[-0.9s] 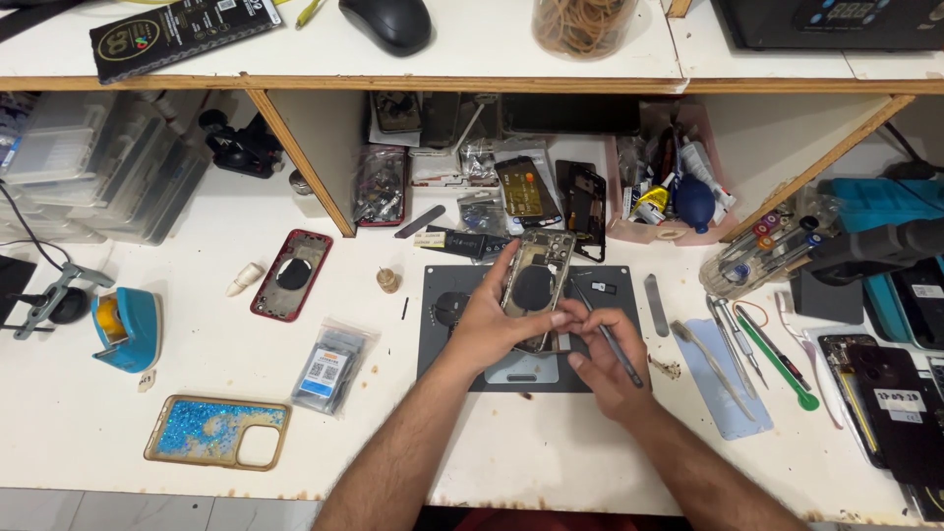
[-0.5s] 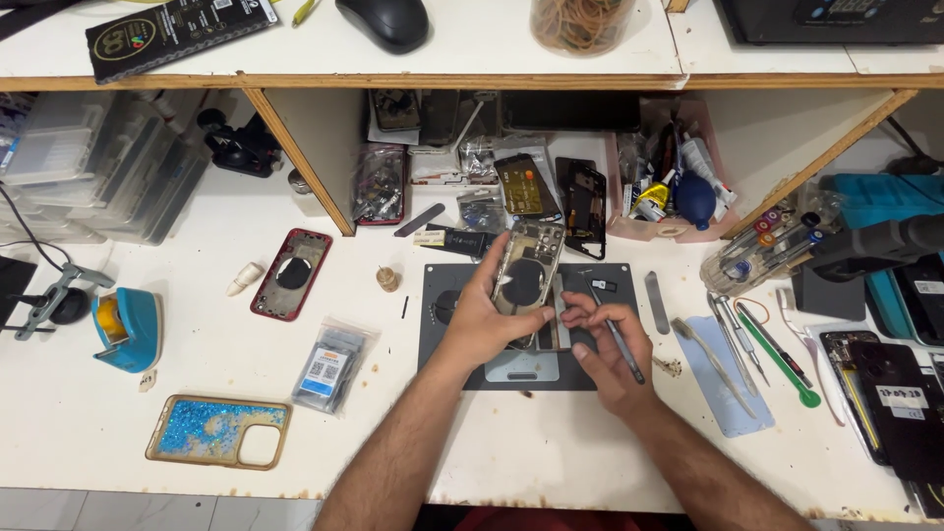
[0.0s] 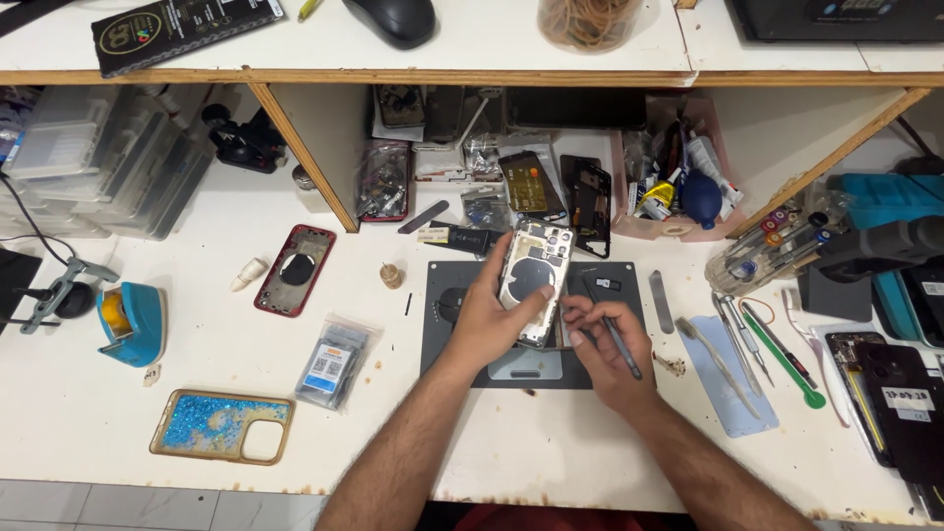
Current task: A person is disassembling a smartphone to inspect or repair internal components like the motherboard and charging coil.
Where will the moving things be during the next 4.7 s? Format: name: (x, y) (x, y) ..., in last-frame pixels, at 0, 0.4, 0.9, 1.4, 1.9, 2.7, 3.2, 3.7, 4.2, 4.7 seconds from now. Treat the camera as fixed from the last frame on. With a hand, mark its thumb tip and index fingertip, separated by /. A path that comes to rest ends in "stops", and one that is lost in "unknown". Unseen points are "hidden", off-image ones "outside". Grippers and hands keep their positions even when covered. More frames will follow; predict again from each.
silver phone housing with black charging coil: (534, 282) (555, 277) (561, 278) (553, 270) (541, 258) (539, 257) (520, 249) (450, 216) (442, 214) (450, 215)
black tweezers: (614, 335) (622, 323) (626, 318) (646, 330) (614, 337) (595, 345) (605, 335) (548, 324) (494, 318) (523, 296)
left hand: (552, 292)/(509, 236) (518, 281)/(535, 240) (525, 296)/(536, 246) (519, 292)/(522, 242) (512, 285)/(506, 238) (511, 285)/(503, 237) (497, 275)/(485, 228) (435, 249)/(409, 213) (428, 246)/(402, 214) (433, 248)/(410, 215)
right hand: (572, 336)/(586, 322) (578, 319)/(597, 317) (585, 314)/(605, 310) (626, 293)/(613, 300) (586, 321)/(575, 301) (565, 333)/(554, 314) (578, 324)/(567, 306) (518, 316)/(504, 305) (471, 318)/(463, 314) (489, 303)/(481, 295)

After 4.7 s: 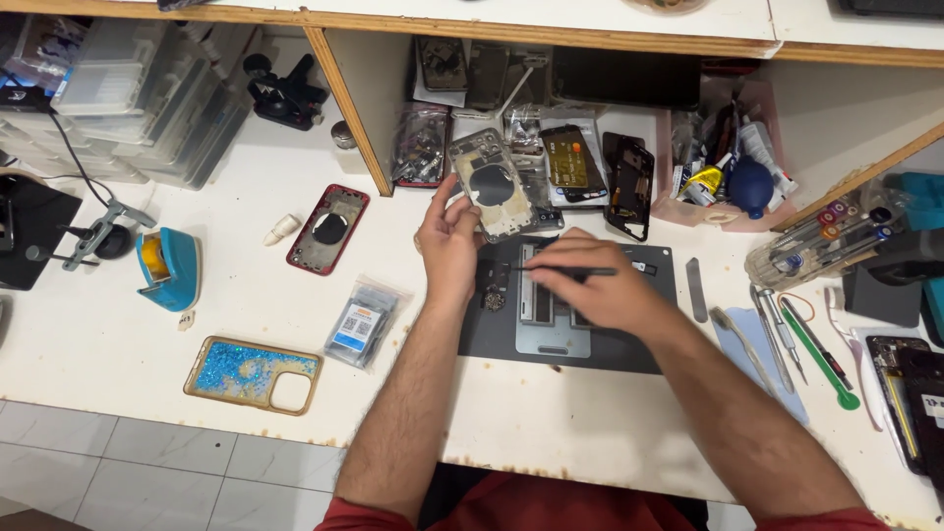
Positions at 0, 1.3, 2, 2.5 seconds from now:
silver phone housing with black charging coil: (491, 184) (590, 222) (582, 219) (580, 220)
black tweezers: (566, 270) (658, 278) (625, 282) (598, 278)
left hand: (472, 217)/(450, 182) (555, 256)/(551, 210) stops
right hand: (531, 274)/(523, 266) (621, 266)/(617, 252) (600, 280)/(598, 264) (572, 280)/(565, 265)

